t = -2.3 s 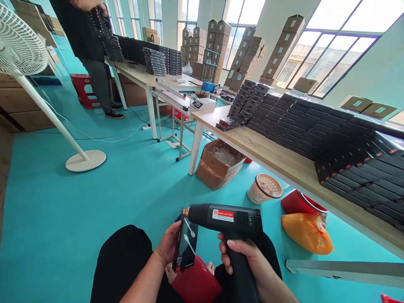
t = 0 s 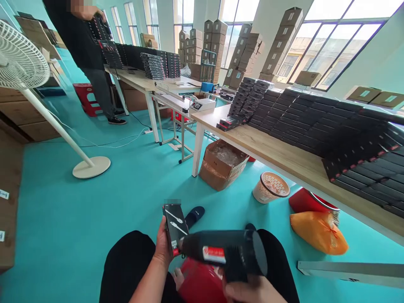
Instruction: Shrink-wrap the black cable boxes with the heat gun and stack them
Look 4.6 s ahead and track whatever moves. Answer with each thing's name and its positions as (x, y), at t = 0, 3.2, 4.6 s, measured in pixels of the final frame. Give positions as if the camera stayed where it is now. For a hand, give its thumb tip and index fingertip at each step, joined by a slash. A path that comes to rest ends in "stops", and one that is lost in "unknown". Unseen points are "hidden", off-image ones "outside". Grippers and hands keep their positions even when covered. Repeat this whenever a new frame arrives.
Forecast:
black cable box: (176, 227) (189, 236) (181, 245)
left hand: (169, 217)/(181, 218) (185, 231)/(187, 227) (179, 227)/(191, 226)

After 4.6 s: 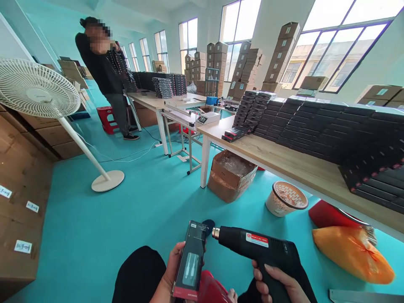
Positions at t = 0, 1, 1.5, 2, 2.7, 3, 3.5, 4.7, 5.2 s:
black heat gun: hidden (239, 225) (234, 236) (219, 240) (231, 246) (241, 265) (236, 249) (265, 265) (249, 223)
black cable box: (191, 261) (195, 255) (192, 253) (195, 264) (191, 249) (188, 242) hidden (187, 243) (191, 242)
left hand: (189, 240)/(201, 240) (189, 236)/(197, 235) (187, 238)/(196, 235) (188, 238)/(194, 235) (186, 232)/(199, 232) (181, 230)/(191, 227) unknown

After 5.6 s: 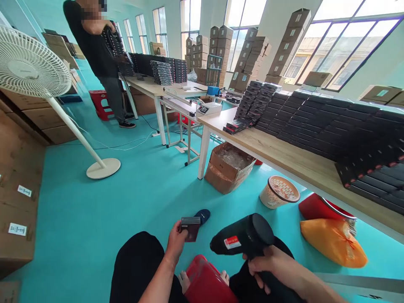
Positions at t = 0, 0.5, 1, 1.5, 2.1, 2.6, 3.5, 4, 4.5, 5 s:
black heat gun: (244, 237) (237, 224) (248, 219) (235, 227) (242, 218) (244, 259) (220, 233) (236, 208) (230, 248) (239, 237)
black cable box: (190, 228) (188, 227) (194, 224) (189, 226) (193, 232) (189, 232) (186, 231) (192, 239) (179, 230) (183, 230)
left hand: (188, 231)/(190, 222) (190, 230)/(192, 224) (189, 229)/(190, 222) (190, 229)/(191, 223) (188, 229)/(191, 224) (181, 225)/(186, 223) (182, 218)/(193, 219) (188, 221)/(198, 222) (172, 222)/(178, 221) (170, 223)/(175, 219)
right hand: (251, 263)/(247, 259) (240, 251)/(234, 246) (245, 241)/(241, 239) (233, 256)/(228, 250) (239, 242)/(234, 239) (247, 298)/(246, 297) (232, 255)/(226, 249) (229, 227)/(227, 225) (231, 280)/(231, 286) (228, 267)/(228, 274)

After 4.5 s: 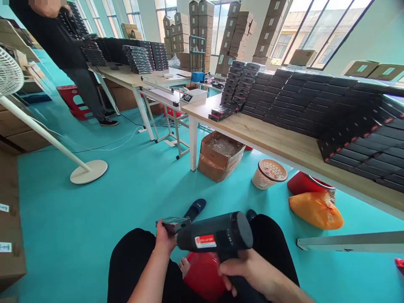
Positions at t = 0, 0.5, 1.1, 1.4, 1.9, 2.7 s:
black heat gun: (220, 236) (228, 224) (222, 214) (223, 211) (226, 206) (243, 229)
black cable box: (173, 225) (178, 223) (186, 224) (184, 224) (189, 233) (180, 227)
left hand: (166, 217)/(172, 216) (164, 219)/(169, 215) (193, 227)/(191, 217) (190, 227)/(189, 218) (184, 226)/(185, 220) (176, 226)/(177, 217)
right hand: (221, 265)/(221, 270) (218, 254)/(218, 260) (221, 237)/(218, 235) (225, 233)/(222, 231) (225, 232)/(223, 229) (242, 247)/(234, 248)

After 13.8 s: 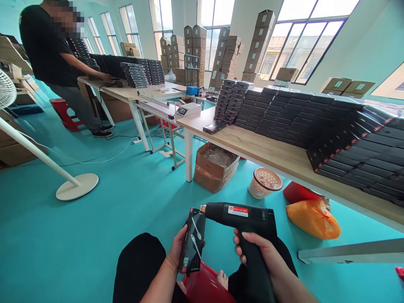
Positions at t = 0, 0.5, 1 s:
black heat gun: (245, 218) (224, 245) (234, 223)
black cable box: (193, 241) (190, 227) (194, 232)
right hand: (241, 232)/(236, 233) (228, 280)/(229, 279) (228, 256)/(224, 253)

